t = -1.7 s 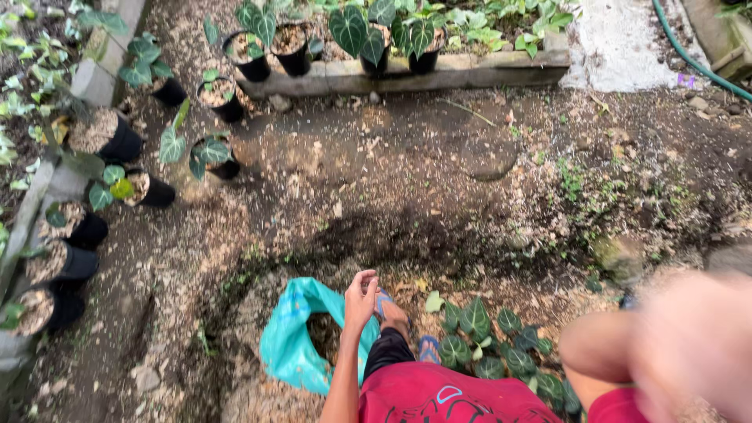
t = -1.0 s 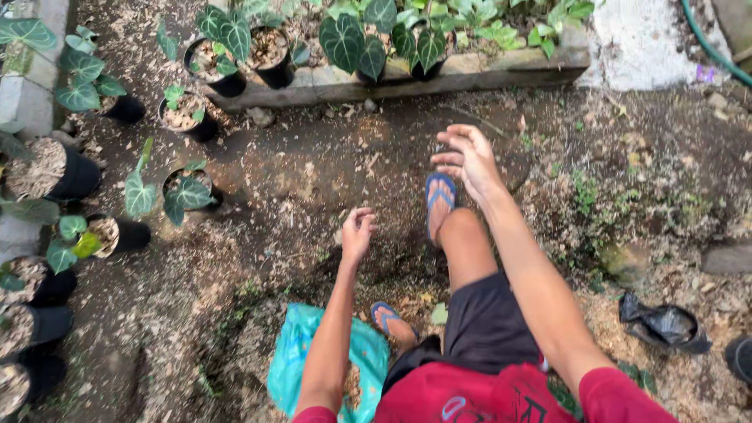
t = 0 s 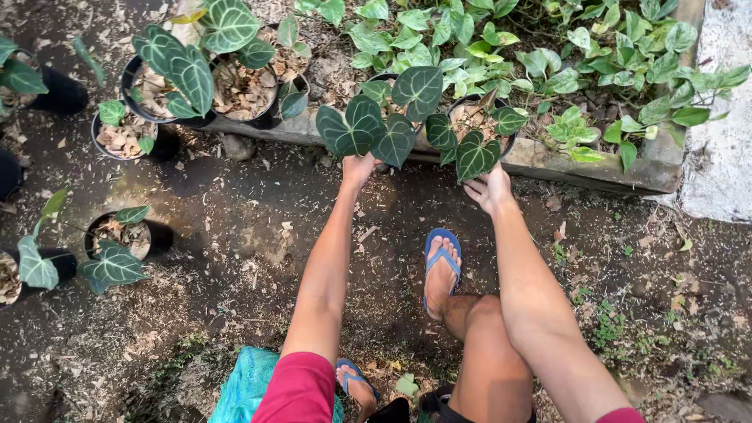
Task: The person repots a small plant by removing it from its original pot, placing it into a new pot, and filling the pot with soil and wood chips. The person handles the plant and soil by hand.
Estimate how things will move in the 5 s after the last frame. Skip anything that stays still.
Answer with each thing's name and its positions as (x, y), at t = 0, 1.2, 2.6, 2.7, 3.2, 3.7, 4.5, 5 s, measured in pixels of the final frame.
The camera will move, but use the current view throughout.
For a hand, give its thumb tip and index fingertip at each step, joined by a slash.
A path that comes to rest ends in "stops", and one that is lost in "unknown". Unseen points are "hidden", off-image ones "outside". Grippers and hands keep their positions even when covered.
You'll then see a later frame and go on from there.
black pot with large dark-leaved plant: (384, 114) (374, 362) (279, 407) (263, 401) (185, 371) (202, 341) (188, 304) (182, 327)
black pot with small veined-leaf plant: (479, 130) (442, 190) (187, 313) (174, 309) (97, 298) (154, 274) (151, 268) (135, 298)
black pot with wood chips and pale-leaved plant: (162, 89) (162, 89) (162, 89) (162, 89) (162, 89) (162, 89) (105, 36) (131, 71)
black pot with tall heart-leaved plant: (241, 85) (241, 85) (241, 85) (241, 85) (241, 85) (241, 85) (186, 35) (200, 47)
left hand: (375, 140)/(377, 142) (349, 339)/(349, 328) (230, 352)/(205, 344) (217, 355)/(206, 345) (152, 334)/(149, 319) (184, 317)/(183, 309) (192, 316)/(180, 307) (180, 344)/(167, 334)
right hand: (495, 154)/(479, 160) (477, 227)/(470, 218) (230, 333)/(220, 320) (219, 329)/(209, 309) (138, 285)/(149, 269) (278, 90)/(276, 88) (280, 47)/(297, 33) (297, 64)/(303, 56)

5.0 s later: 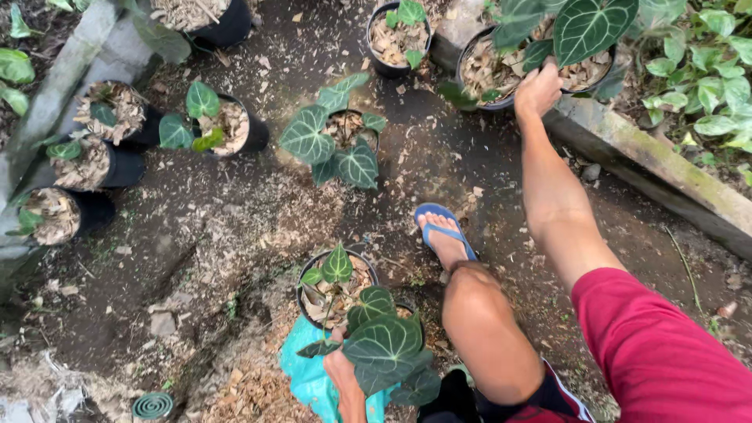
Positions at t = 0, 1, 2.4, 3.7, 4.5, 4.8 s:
black pot with large dark-leaved plant: (395, 336) outside outside outside outside outside
black pot with small veined-leaf plant: (336, 289) outside outside outside outside outside
black pot with wood chips and pale-leaved plant: (493, 71) (534, 230) (516, 345) (311, 392) (356, 362) (366, 335)
black pot with tall heart-leaved plant: (578, 59) (578, 172) (493, 325) (247, 377) (337, 338) (344, 317)
left hand: (360, 342)/(347, 328) outside outside outside outside outside
right hand: (534, 71)/(543, 64) (613, 227)/(611, 213) (542, 342)/(535, 339) (292, 367)/(289, 362) (357, 343)/(361, 338) (370, 319)/(367, 315)

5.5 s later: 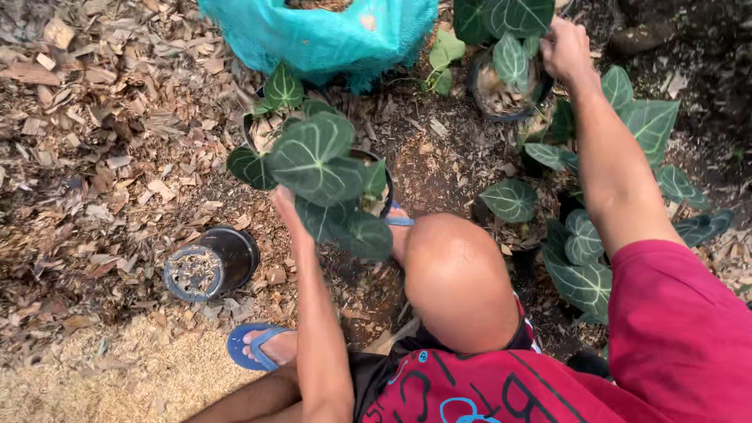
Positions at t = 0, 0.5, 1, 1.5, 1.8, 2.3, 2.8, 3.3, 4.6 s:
black pot with large dark-leaved plant: (355, 190) (400, 173) (397, 161) (393, 158) (396, 167) (413, 179) (367, 235) stops
black pot with small veined-leaf plant: (283, 127) (341, 112) (334, 104) (328, 103) (334, 107) (350, 128) stops
black pot with tall heart-leaved plant: (523, 14) (522, 28) (535, 4) (535, 4) (535, 4) (535, 4) (535, 4) hidden hidden
small bare-root plant: (442, 61) (442, 61) (442, 61) (442, 61) (459, 86) (514, 12) (319, 124) (141, 278) (158, 275)
left hand: (293, 178)/(302, 181) (340, 161)/(344, 164) (346, 162)/(348, 163) (346, 164)/(350, 164) (352, 162)/(353, 164) (377, 167)/(373, 168) (326, 198)/(317, 189) (215, 307)/(150, 295) (178, 335)/(152, 289)
right hand: (543, 43)/(538, 29) (539, 59)/(537, 37) (426, 98)/(422, 85) (424, 91)/(406, 82) (424, 92)/(415, 84) (503, 1)/(515, 16) (278, 102)/(279, 125) (66, 270)/(55, 246) (173, 235)/(65, 234)

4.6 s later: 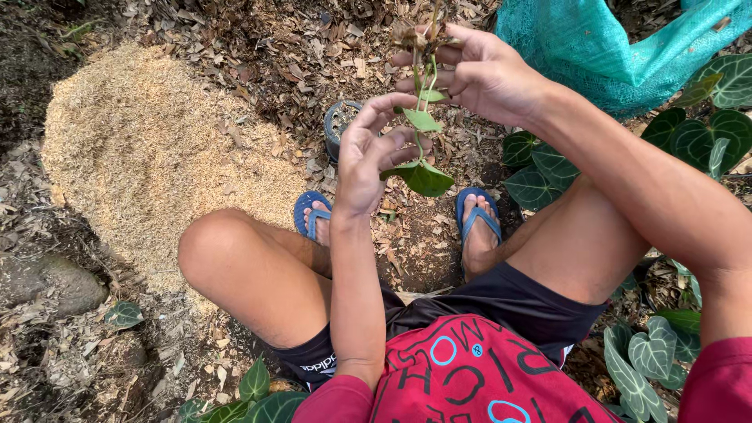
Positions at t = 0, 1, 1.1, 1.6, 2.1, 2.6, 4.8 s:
small bare-root plant: (423, 94) (365, 75) (364, 79) (360, 78) (388, 68) (381, 90) hidden
left hand: (400, 133)/(408, 99) (403, 75)/(368, 47) (403, 76)/(381, 55) (399, 81)/(393, 71) (397, 91)/(402, 82) (402, 92)/(402, 82) unknown
right hand: (453, 82)/(411, 33) (423, 82)/(411, 85) (421, 87)/(405, 87) (413, 130)/(413, 120) (454, 77)/(402, 87) (418, 122)/(403, 110) (470, 106)/(472, 109)

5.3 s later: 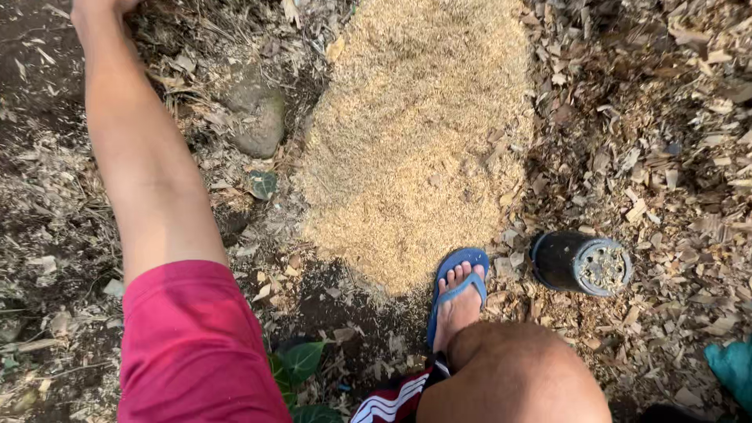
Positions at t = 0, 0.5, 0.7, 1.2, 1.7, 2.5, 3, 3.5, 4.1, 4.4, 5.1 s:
empty black plastic pot: (580, 263) (580, 263) (580, 263) (580, 263) (580, 263) (575, 217) outside outside (750, 122) (736, 92) outside
pile of wood chips: (646, 123) (646, 123) (646, 123) (646, 123) (646, 123) (646, 123) (646, 123) (646, 123) (706, 184) outside outside
right hand: (707, 335)/(711, 333) (718, 358)/(727, 345) (751, 383)/outside outside (703, 267)/(707, 272) (699, 302)/(713, 293) (730, 300)/outside (691, 227)/(720, 226) (624, 177)/(654, 170) (558, 307)/(544, 286) (632, 200)/(625, 175)

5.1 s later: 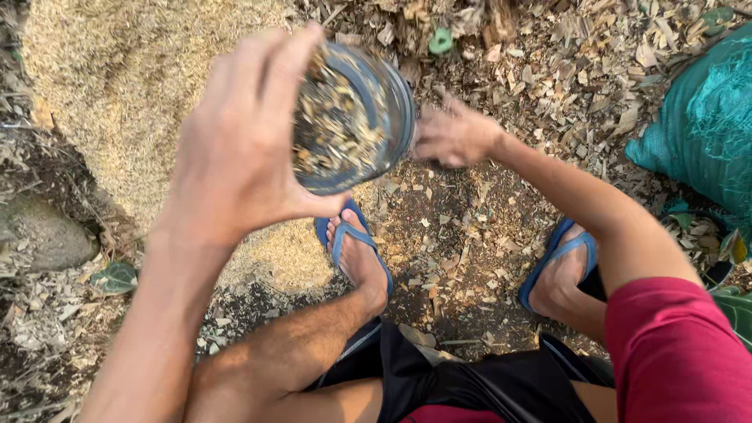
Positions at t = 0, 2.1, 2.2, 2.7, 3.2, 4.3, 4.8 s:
empty black plastic pot: (347, 115) (454, 141) stops
pile of wood chips: (493, 47) (493, 47) (493, 47) outside outside outside outside
left hand: (345, 204)/(311, 39) outside outside outside outside outside (526, 13)/outside
right hand: (436, 140)/(410, 125) outside (683, 0)/(692, 3) (532, 40)/(549, 49) (528, 46)/(543, 38) (612, 37)/(627, 32) (560, 3)/(555, 15)

